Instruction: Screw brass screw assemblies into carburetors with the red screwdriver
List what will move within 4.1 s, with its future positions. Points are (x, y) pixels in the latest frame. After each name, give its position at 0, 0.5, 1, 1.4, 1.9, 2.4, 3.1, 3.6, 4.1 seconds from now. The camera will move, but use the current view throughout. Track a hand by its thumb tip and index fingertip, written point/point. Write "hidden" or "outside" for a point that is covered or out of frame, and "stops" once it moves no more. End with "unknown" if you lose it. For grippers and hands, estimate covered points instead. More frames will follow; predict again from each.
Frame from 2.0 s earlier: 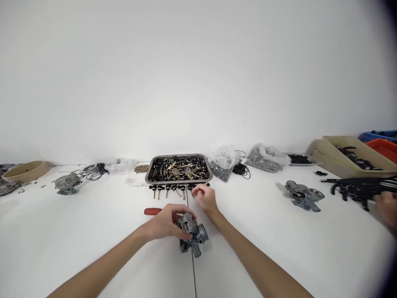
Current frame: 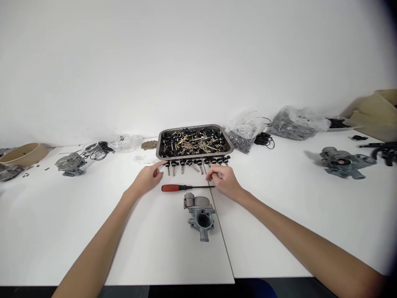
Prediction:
brass screw assembly with black head: (168, 166) (161, 170) (153, 173) (163, 211) (178, 214) (198, 226) stops
left hand: (162, 173)/(166, 162) (160, 170)/(164, 171) (158, 171)/(157, 169) (162, 207)/(156, 203) (181, 210)/(172, 208) (198, 233)/(188, 226) (192, 222)/(187, 217) stops
right hand: (215, 175)/(208, 181) (213, 177)/(208, 184) (204, 189)/(198, 195) (197, 201)/(186, 198) (197, 198)/(187, 198) stops

